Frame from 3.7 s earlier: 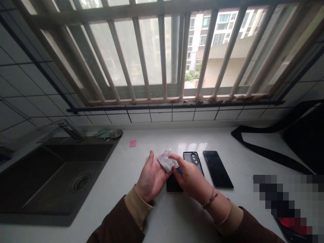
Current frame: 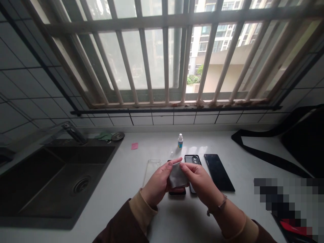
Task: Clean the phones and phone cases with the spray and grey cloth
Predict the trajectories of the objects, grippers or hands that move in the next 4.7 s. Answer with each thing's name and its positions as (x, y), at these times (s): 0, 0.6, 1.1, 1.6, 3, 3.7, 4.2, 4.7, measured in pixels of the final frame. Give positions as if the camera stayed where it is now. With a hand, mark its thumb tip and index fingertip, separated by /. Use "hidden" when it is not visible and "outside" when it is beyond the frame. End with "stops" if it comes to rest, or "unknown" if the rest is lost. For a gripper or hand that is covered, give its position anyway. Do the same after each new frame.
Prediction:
grey cloth: (177, 176) (189, 162) (185, 167) (182, 172) (176, 173) (170, 185) (191, 157) (177, 165)
clear phone case: (152, 170) (155, 178) (161, 166) hidden (182, 187) (167, 172) (173, 174) (179, 181)
left hand: (175, 163)/(181, 160) (151, 165)/(147, 167) (154, 155)/(155, 155) unknown
right hand: (179, 165)/(174, 173) (193, 154)/(189, 156) (188, 158)/(185, 161) (184, 162)/(179, 164) (179, 173)/(172, 160) (174, 185)/(166, 177) (197, 153)/(191, 151) (180, 175)/(169, 166)

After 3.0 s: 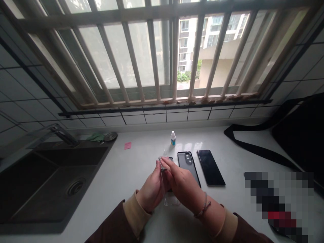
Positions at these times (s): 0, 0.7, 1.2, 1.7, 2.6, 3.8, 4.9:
grey cloth: (165, 171) (158, 184) (181, 155) (167, 164) (182, 152) (159, 188) (174, 168)
clear phone case: (170, 186) (155, 171) (161, 173) (165, 180) (162, 178) (152, 170) (166, 175)
left hand: (160, 160)/(172, 157) (146, 153)/(158, 152) (152, 154)/(166, 155) (159, 158)/(172, 159) (156, 157)/(170, 160) (145, 155)/(156, 152) (171, 167)/(170, 155)
right hand: (168, 172)/(160, 159) (162, 184)/(155, 176) (186, 151)/(182, 149) (170, 174)/(158, 165) (183, 158)/(178, 149) (163, 187)/(155, 188) (177, 162)/(170, 158)

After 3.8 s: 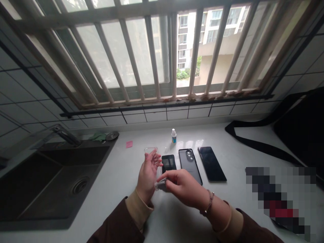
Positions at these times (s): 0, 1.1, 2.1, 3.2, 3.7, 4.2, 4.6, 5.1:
grey cloth: (161, 184) (175, 165) (176, 157) (169, 170) (165, 173) (167, 177) (176, 161) (173, 163)
clear phone case: (153, 167) (167, 172) (162, 175) (150, 161) (144, 158) (145, 160) (167, 182) (164, 184)
left hand: (146, 152)/(157, 149) (172, 164)/(171, 152) (162, 156)/(175, 158) (140, 151)/(148, 149) (137, 156)/(143, 147) (147, 152)/(142, 149) (176, 170)/(179, 171) (175, 169)/(177, 174)
right hand: (165, 184)/(157, 185) (178, 159)/(171, 155) (181, 157)/(175, 152) (171, 169)/(164, 165) (167, 167)/(162, 166) (169, 170)/(164, 167) (180, 158)/(175, 154) (178, 166)/(168, 161)

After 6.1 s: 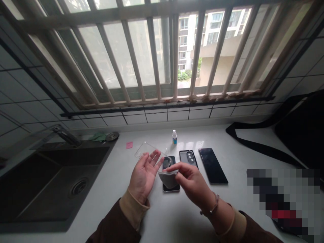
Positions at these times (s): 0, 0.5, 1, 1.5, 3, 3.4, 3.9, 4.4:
grey cloth: (169, 178) (179, 165) (170, 164) (160, 177) (166, 165) (164, 167) (155, 179) (157, 173)
clear phone case: (148, 156) (159, 173) (168, 188) (160, 177) (167, 185) (166, 185) (155, 170) (151, 169)
left hand: (149, 154)/(148, 155) (155, 157)/(154, 164) (162, 157)/(180, 165) (149, 156)/(165, 157) (161, 158)/(174, 154) (157, 158)/(171, 155) (146, 156)/(160, 155) (141, 156)/(156, 152)
right hand: (174, 174)/(167, 171) (179, 157)/(177, 155) (175, 167)/(169, 158) (166, 186)/(153, 180) (160, 189)/(162, 159) (159, 199)/(157, 164) (155, 222)/(146, 184) (155, 208)/(151, 175)

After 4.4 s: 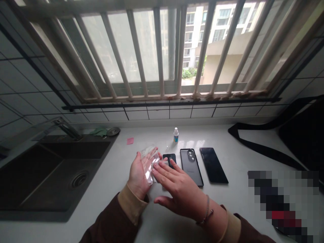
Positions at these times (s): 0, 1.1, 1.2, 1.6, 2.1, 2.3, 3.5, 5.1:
grey cloth: (157, 169) (157, 175) (157, 178) (176, 164) (160, 174) (162, 187) (177, 166) hidden
clear phone case: (151, 165) (149, 165) (148, 164) (149, 164) (157, 168) (155, 167) (144, 172) (143, 166)
left hand: (141, 152)/(157, 149) (139, 150)/(155, 149) (136, 149)/(153, 148) (137, 146)/(158, 146) (147, 150)/(166, 153) (145, 148)/(163, 151) (151, 157)/(140, 159) (163, 155)/(164, 157)
right hand: (155, 204)/(151, 172) (162, 188)/(153, 178) (165, 187)/(153, 181) (179, 159)/(174, 157) (166, 183)/(156, 179) (166, 190)/(157, 188) (180, 157)/(176, 157) unknown

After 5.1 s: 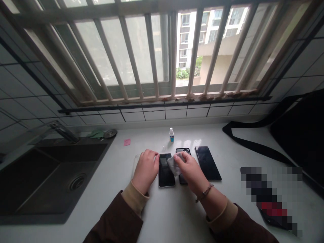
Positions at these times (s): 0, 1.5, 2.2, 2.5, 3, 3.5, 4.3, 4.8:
grey cloth: hidden (170, 194) (182, 151) (165, 161) (158, 168) (153, 182) (178, 152) (154, 171)
black phone with rounded corners: (166, 170) (164, 169) (164, 176) (166, 183) (157, 173) (152, 167) (162, 178) (152, 168)
left hand: (159, 155)/(160, 157) (155, 148)/(169, 154) (157, 150)/(174, 158) (162, 153)/(176, 154) (150, 151)/(166, 154) (141, 150)/(158, 150) (158, 151)/(174, 157) (143, 148)/(160, 150)

